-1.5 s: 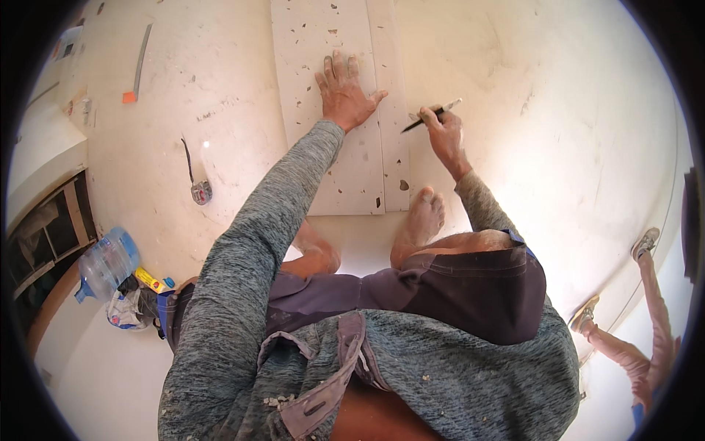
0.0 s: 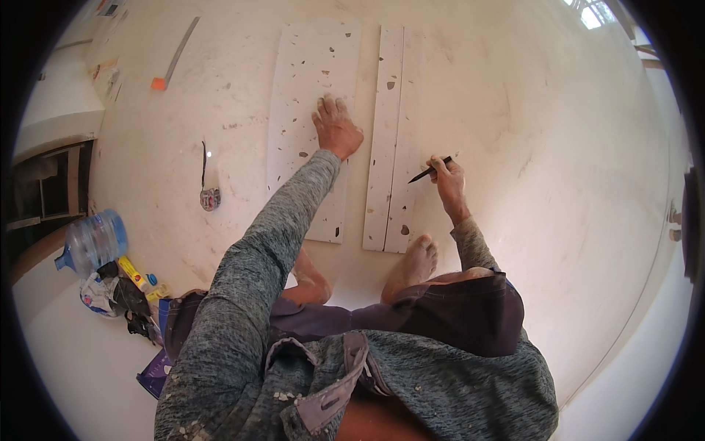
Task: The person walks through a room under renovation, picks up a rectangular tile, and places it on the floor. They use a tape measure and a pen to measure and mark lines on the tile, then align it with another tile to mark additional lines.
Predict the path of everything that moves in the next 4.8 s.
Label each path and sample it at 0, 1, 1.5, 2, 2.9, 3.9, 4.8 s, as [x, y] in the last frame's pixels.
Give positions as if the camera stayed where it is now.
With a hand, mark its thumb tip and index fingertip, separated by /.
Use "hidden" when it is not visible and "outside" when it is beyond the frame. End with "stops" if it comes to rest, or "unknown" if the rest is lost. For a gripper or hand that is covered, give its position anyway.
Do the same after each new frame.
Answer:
narrow speckled tile with a drawn line: [397, 138] [396, 134] [376, 130] [347, 79] [263, 151] [329, 209] [341, 223]
black pen with white end: [432, 169] [477, 146] [482, 108] hidden [152, 194] [206, 188] [206, 189]
left hand: [361, 130]/[338, 100] [423, 145]/[369, 124] [400, 126]/[345, 103] [385, 80]/[326, 61] [290, 144]/[242, 148] [359, 202]/[315, 206] [369, 211]/[328, 222]
right hand: [434, 156]/[427, 165] [481, 136]/[472, 141] [489, 97]/[478, 101] unknown

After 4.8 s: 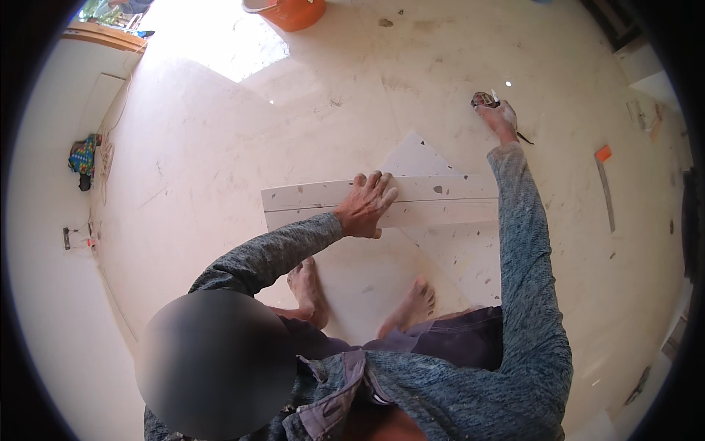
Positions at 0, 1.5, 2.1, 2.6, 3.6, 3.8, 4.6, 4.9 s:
narrow speckled tile with a drawn line: [383, 203] [242, 219] [244, 208] [248, 213] stops
black pen with white end: [496, 101] [367, 122] [289, 168] [240, 192] [233, 221] [234, 220] [237, 225] [225, 152]
tape measure with black strap: [483, 101] [331, 137] [259, 194] [225, 217] [233, 245] [239, 251] [238, 253] [251, 290]
left hand: [375, 228]/[391, 191] [250, 226]/[226, 220] [250, 223]/[226, 215] [236, 208]/[230, 202] [245, 235]/[242, 233] [235, 241]/[245, 234] [251, 243]/[257, 240] [260, 273]/[272, 279]
right hand: [478, 107]/[496, 105] [351, 144]/[360, 127] [289, 201]/[297, 174] [249, 219]/[244, 190] [237, 230]/[247, 228] [239, 230]/[248, 230] [242, 237]/[248, 229] [219, 159]/[224, 161]

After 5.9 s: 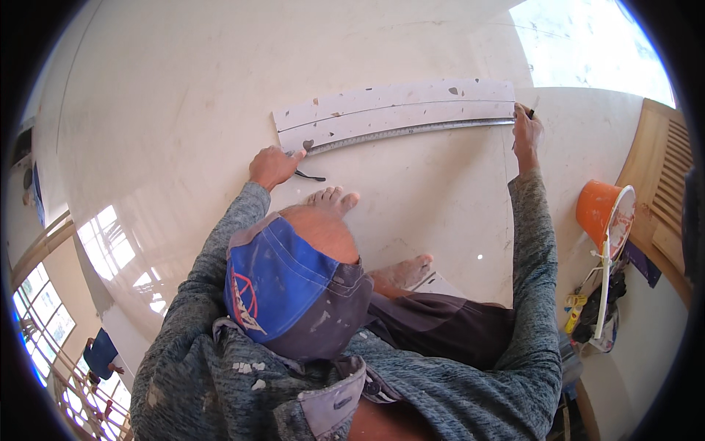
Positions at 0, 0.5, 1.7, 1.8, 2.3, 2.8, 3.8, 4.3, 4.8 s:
black pen with white end: [530, 114] [425, 105] [379, 119] [379, 120] [378, 119] [402, 99] [383, 96] [379, 101] [380, 101]
tape measure with black strap: [286, 159] [284, 157] [287, 161] [286, 161] [287, 161] [282, 151] [284, 138] stops
left hand: [303, 155]/[278, 158] [303, 154]/[278, 159] [304, 157]/[280, 162] [304, 157]/[280, 162] [304, 158]/[281, 163] [299, 147]/[277, 150] [299, 135]/[279, 141] stops
right hand: [517, 105]/[514, 107] [413, 96]/[407, 107] [365, 128]/[368, 129] [367, 131]/[369, 131] [366, 131]/[370, 131] [381, 107]/[381, 108] [364, 106]/[366, 106] stops

